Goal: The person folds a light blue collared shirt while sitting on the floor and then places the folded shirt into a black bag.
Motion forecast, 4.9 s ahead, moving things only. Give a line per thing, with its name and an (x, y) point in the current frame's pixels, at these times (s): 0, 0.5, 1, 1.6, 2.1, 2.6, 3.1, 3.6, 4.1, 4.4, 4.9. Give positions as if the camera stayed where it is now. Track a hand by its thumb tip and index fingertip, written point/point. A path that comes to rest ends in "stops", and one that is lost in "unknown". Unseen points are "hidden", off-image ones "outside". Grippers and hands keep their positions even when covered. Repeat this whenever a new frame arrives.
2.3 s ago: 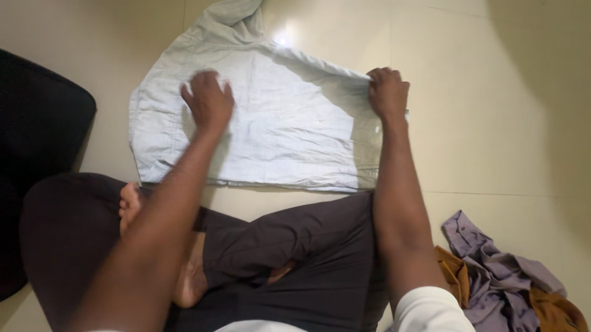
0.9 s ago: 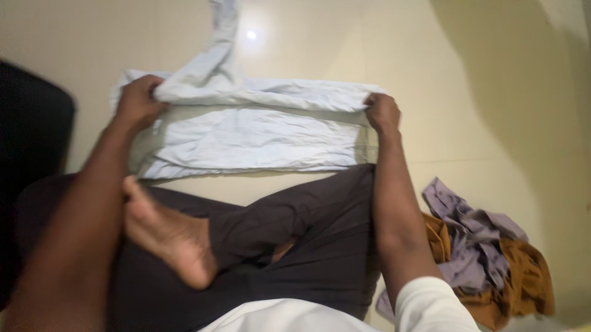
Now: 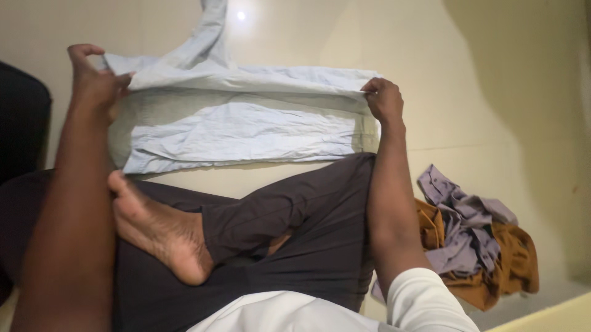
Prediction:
light blue collared shirt: (238, 113) (246, 115) (251, 114) (238, 114) (241, 120) (240, 121) (244, 110) (249, 112) (249, 110) (245, 110) (240, 110)
left hand: (131, 83)/(102, 55) (150, 89)/(127, 75) (163, 96)/(138, 72) (157, 92)/(137, 75) (149, 94)/(125, 89) (147, 84)/(141, 77) (134, 85)/(93, 53) (74, 61)/(90, 58) (143, 84)/(123, 64) (145, 84)/(125, 53) (134, 88)/(108, 62)
right hand: (369, 99)/(363, 94) (355, 95)/(351, 93) outside (278, 192)/(258, 187) (399, 85)/(398, 90) (385, 77)/(391, 82) (370, 82)/(381, 63) (370, 95)/(378, 78) (369, 101)/(378, 76) (367, 92)/(378, 69) (372, 92)/(383, 71)

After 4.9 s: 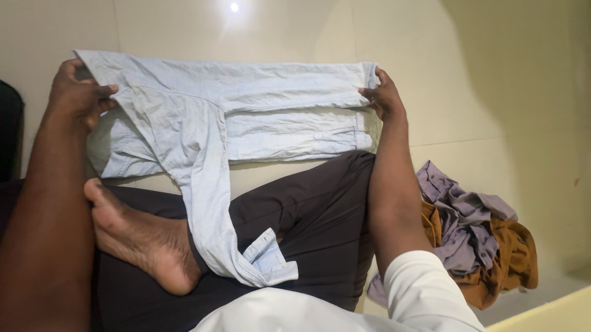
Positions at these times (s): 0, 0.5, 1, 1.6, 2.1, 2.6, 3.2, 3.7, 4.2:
light blue collared shirt: (226, 111) (226, 111) (219, 95) stops
left hand: (111, 90)/(83, 62) (132, 84)/(116, 69) (186, 103)/(175, 65) (186, 101)/(176, 65) (186, 100)/(176, 63) (184, 100)/(173, 64) (184, 97)/(175, 59) (278, 82)/(271, 45) (120, 54)/(106, 17)
right hand: (361, 92)/(373, 70) (365, 75)/(367, 61) (313, 76)/(331, 51) (356, 87)/(356, 83) (287, 78)/(295, 52) (327, 48)/(348, 22) (338, 43)/(360, 21) (279, 64)/(292, 30) (285, 64)/(298, 32)

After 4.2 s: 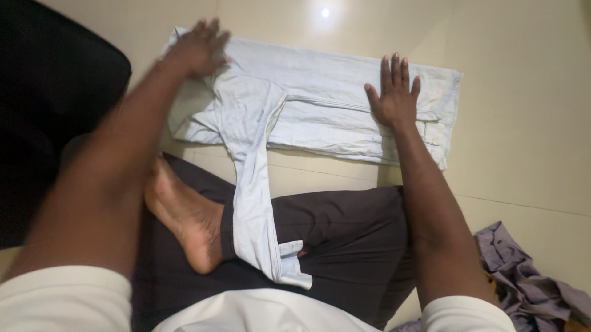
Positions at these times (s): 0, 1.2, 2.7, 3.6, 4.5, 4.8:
light blue collared shirt: (305, 101) (283, 112) (303, 104) (320, 107) (306, 97) (308, 97)
left hand: (228, 56)/(225, 26) (207, 107)/(203, 104) (218, 109)/(205, 92) (239, 112)/(243, 96) (258, 89)/(246, 79) (253, 71)/(247, 65)
right hand: (367, 86)/(387, 58) (290, 175)/(273, 167) (379, 86)/(404, 73) (313, 176)/(298, 155) (446, 91)/(445, 90) (453, 107)/(454, 109)

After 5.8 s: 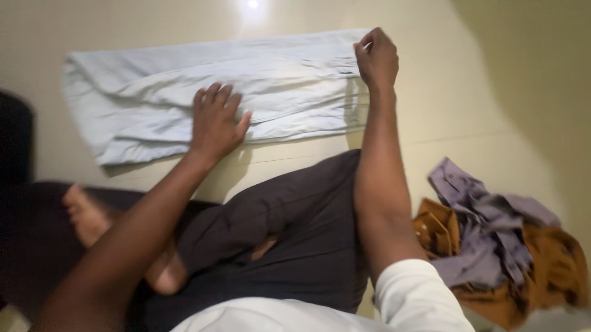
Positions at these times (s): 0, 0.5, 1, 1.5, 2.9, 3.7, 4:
left hand: (249, 115)/(238, 95) (172, 98)/(146, 73) (107, 74)/(92, 81) (103, 87)/(97, 86) (147, 109)/(136, 104) (170, 114)/(156, 111) (163, 101)/(152, 96)
right hand: (357, 48)/(365, 49) (297, 93)/(314, 81) (246, 106)/(256, 96) (233, 119)/(229, 108) (211, 135)/(211, 126) (217, 86)/(216, 77) (216, 74)/(214, 65)

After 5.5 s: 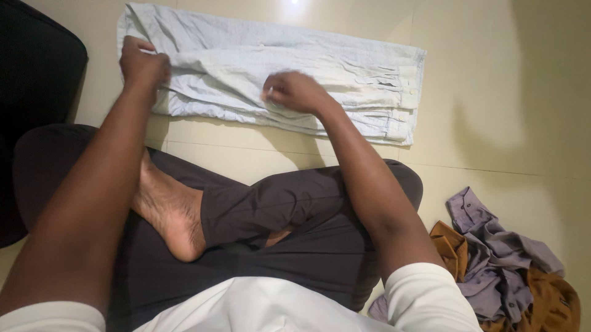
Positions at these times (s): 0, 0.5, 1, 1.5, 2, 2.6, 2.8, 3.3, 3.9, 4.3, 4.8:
left hand: (164, 55)/(150, 46) (274, 81)/(255, 45) (273, 73)/(248, 41) (260, 67)/(233, 40) (263, 66)/(235, 40) (255, 74)/(230, 37) (255, 70)/(229, 45) (257, 71)/(233, 43) (283, 106)/(269, 70) (286, 161)/(296, 94) (281, 137)/(304, 87)
right hand: (269, 96)/(267, 90) (275, 80)/(283, 50) (372, 57)/(384, 38) (363, 71)/(377, 45) (318, 93)/(324, 64) (377, 84)/(387, 69) (352, 72)/(366, 49) (374, 62)/(390, 41) (231, 196)/(246, 199) (233, 204)/(249, 197) (251, 157)/(258, 145)

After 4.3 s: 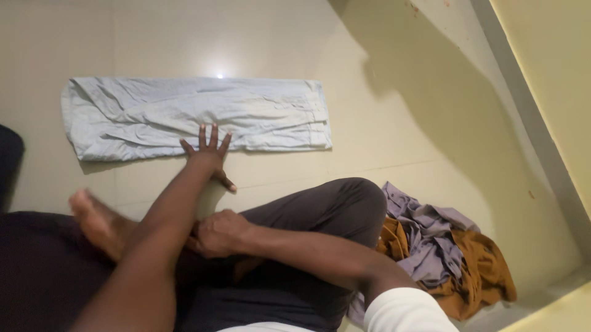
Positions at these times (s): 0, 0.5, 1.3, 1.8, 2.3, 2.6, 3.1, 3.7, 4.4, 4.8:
left hand: (232, 193)/(229, 133) (224, 173)/(235, 127) (234, 183)/(237, 121) (229, 185)/(235, 123) (232, 182)/(229, 139) (214, 130)/(202, 102) (141, 95)/(110, 73) (183, 108)/(161, 88) (227, 125)/(213, 99) (231, 127)/(216, 102)
right hand: (188, 240)/(203, 232) (197, 196)/(202, 184) (186, 234)/(182, 229) (296, 135)/(302, 121) (290, 151)/(293, 134) (264, 123)/(271, 104) (267, 113)/(274, 97) (256, 112)/(262, 94) (309, 114)/(320, 122) (300, 111)/(311, 121)

